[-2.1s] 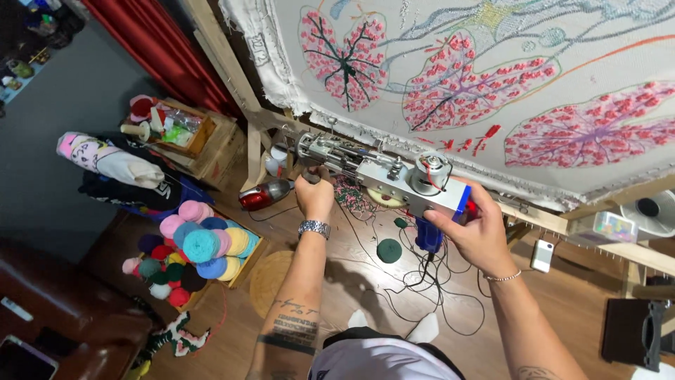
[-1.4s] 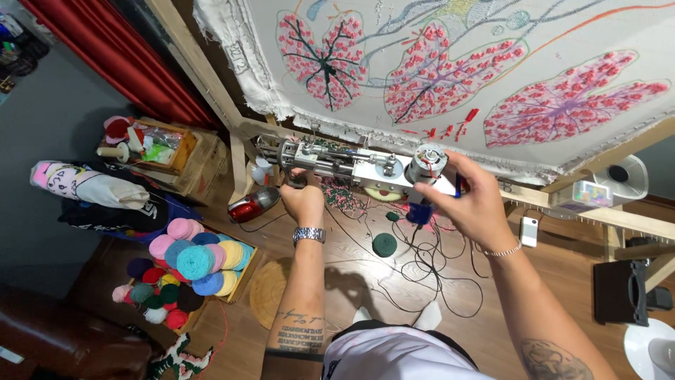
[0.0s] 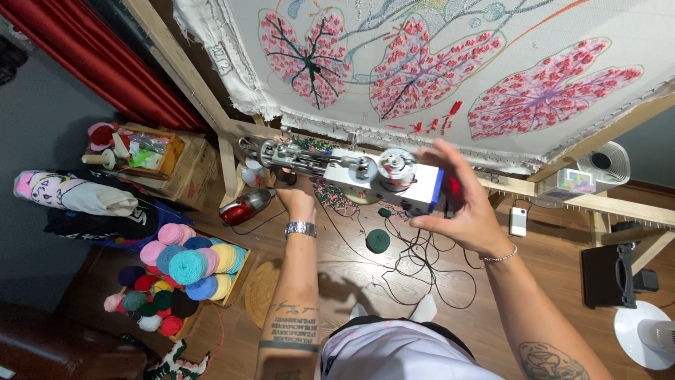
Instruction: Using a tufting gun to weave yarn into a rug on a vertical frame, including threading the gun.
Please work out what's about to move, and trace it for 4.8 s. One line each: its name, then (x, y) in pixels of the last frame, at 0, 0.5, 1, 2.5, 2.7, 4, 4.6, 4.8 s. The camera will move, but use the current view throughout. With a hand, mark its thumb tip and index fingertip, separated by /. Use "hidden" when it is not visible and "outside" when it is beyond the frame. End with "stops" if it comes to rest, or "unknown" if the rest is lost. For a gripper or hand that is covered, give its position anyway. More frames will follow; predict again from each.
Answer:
silver tufting gun: (350, 170) (333, 224) (324, 259) (352, 273) (353, 274) (394, 271) stops
dark green yarn strand: hidden hidden (372, 216) hidden (535, 230) (406, 218) stops
left hand: (298, 163)/(297, 160) (335, 151)/(336, 151) (360, 178)/(360, 176) (367, 186)/(349, 208) (366, 188)/(352, 210) (386, 209)/(387, 205) stops
right hand: (415, 226)/(436, 143) (397, 190)/(395, 177) (381, 200)/(374, 209) unknown

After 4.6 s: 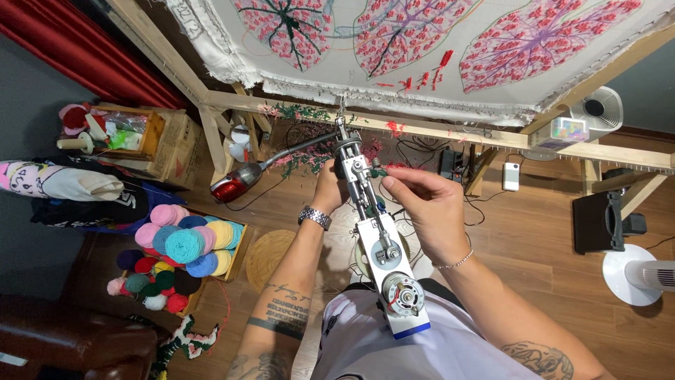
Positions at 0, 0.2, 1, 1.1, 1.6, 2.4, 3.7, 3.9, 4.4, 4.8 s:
silver tufting gun: (378, 229) (378, 229) (378, 230) (378, 230) (378, 233) (380, 231) (384, 245) (381, 243) (367, 239) (371, 237)
dark green yarn strand: (379, 173) (379, 173) (382, 169) (381, 169) (381, 167) (383, 169) (391, 174) (388, 147) (372, 159) (383, 164)
left hand: (361, 169)/(365, 163) (363, 171)/(364, 167) (366, 171)/(365, 169) (368, 172)/(366, 169) (367, 171)/(369, 168) (370, 172)/(369, 165) (375, 174)/(380, 167) (372, 170)/(377, 164) (364, 164)/(375, 154) (371, 162)/(385, 155)
right hand: (389, 185)/(389, 171) (388, 183)/(390, 173) (387, 180)/(391, 168) (385, 180)/(389, 171) (386, 177)/(389, 171) (388, 177)/(391, 167) (403, 175)/(391, 158) (399, 125)/(388, 119) (372, 152)/(372, 145) (388, 152)/(391, 144)

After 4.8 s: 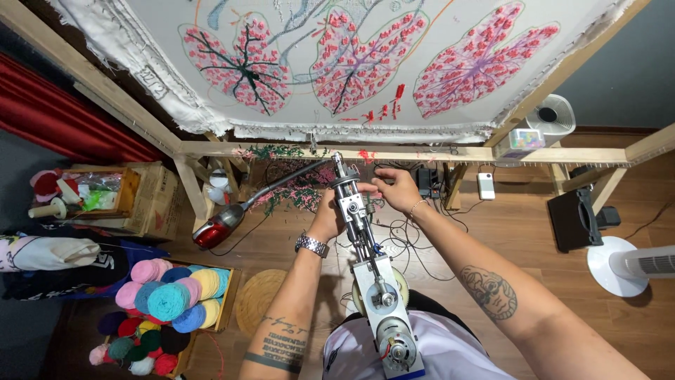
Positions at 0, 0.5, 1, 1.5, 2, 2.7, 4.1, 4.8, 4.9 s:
silver tufting gun: (372, 271) (385, 250) (350, 251) (277, 235) (310, 202) (365, 220) (384, 235) stops
wire yarn threader with red grip: hidden hidden hidden hidden hidden hidden (409, 124) (390, 99) (389, 98)
left hand: (363, 195)/(375, 188) (358, 177)/(369, 170) (309, 187)/(316, 174) (240, 169)/(261, 161) (292, 142)/(296, 133) (360, 147)/(371, 141) (391, 166)/(395, 151) (388, 169)/(393, 160) (389, 169)/(393, 160)
right hand: (375, 181)/(377, 172) (375, 150)/(371, 153) (363, 124)/(364, 124) (349, 105)/(354, 104) (343, 91)/(342, 94) (411, 118)/(411, 115) (425, 103)/(422, 98) (397, 114)/(391, 100) (397, 114)/(389, 100)

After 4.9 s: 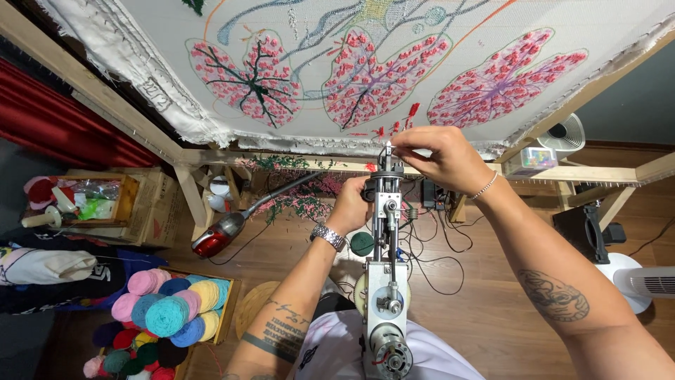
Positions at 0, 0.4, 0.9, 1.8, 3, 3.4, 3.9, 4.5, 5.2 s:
silver tufting gun: (387, 272) (385, 270) (383, 268) (377, 264) (374, 263) (374, 262) (375, 262) (375, 264) (378, 268)
dark green yarn strand: hidden hidden hidden (383, 180) (378, 186) (376, 182) (372, 176) (367, 172) (368, 167)
wire yarn threader with red grip: (391, 139) (380, 142) (368, 157) (345, 161) (330, 149) (329, 158) (328, 162) (333, 163) (313, 151)
left hand: (390, 200)/(395, 191) (389, 199)/(393, 187) (382, 195)/(388, 184) (366, 182)/(378, 173) (369, 188)/(372, 177) (370, 189)/(372, 179) stops
right hand: (399, 155)/(391, 141) (399, 156)/(390, 140) (384, 164)/(374, 151) (417, 158)/(409, 151) (390, 174)/(393, 168) (392, 164)/(395, 159) (378, 163)/(386, 154) (372, 162)/(375, 149) (358, 156)/(343, 142)

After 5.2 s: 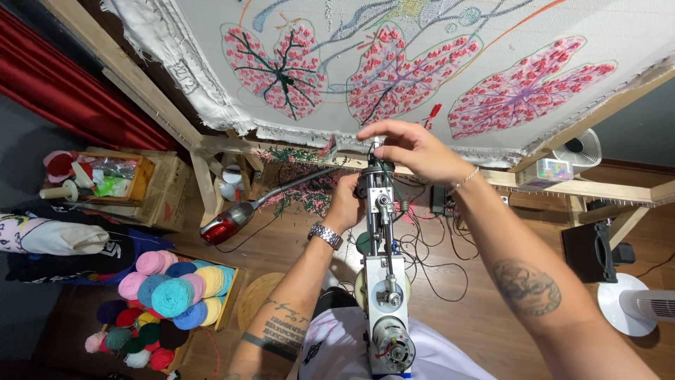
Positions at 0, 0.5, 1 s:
wire yarn threader with red grip: (331, 147) (366, 147) (401, 146)
right hand: (376, 152)/(362, 138) (378, 152)/(367, 148) (403, 156)/(399, 153)

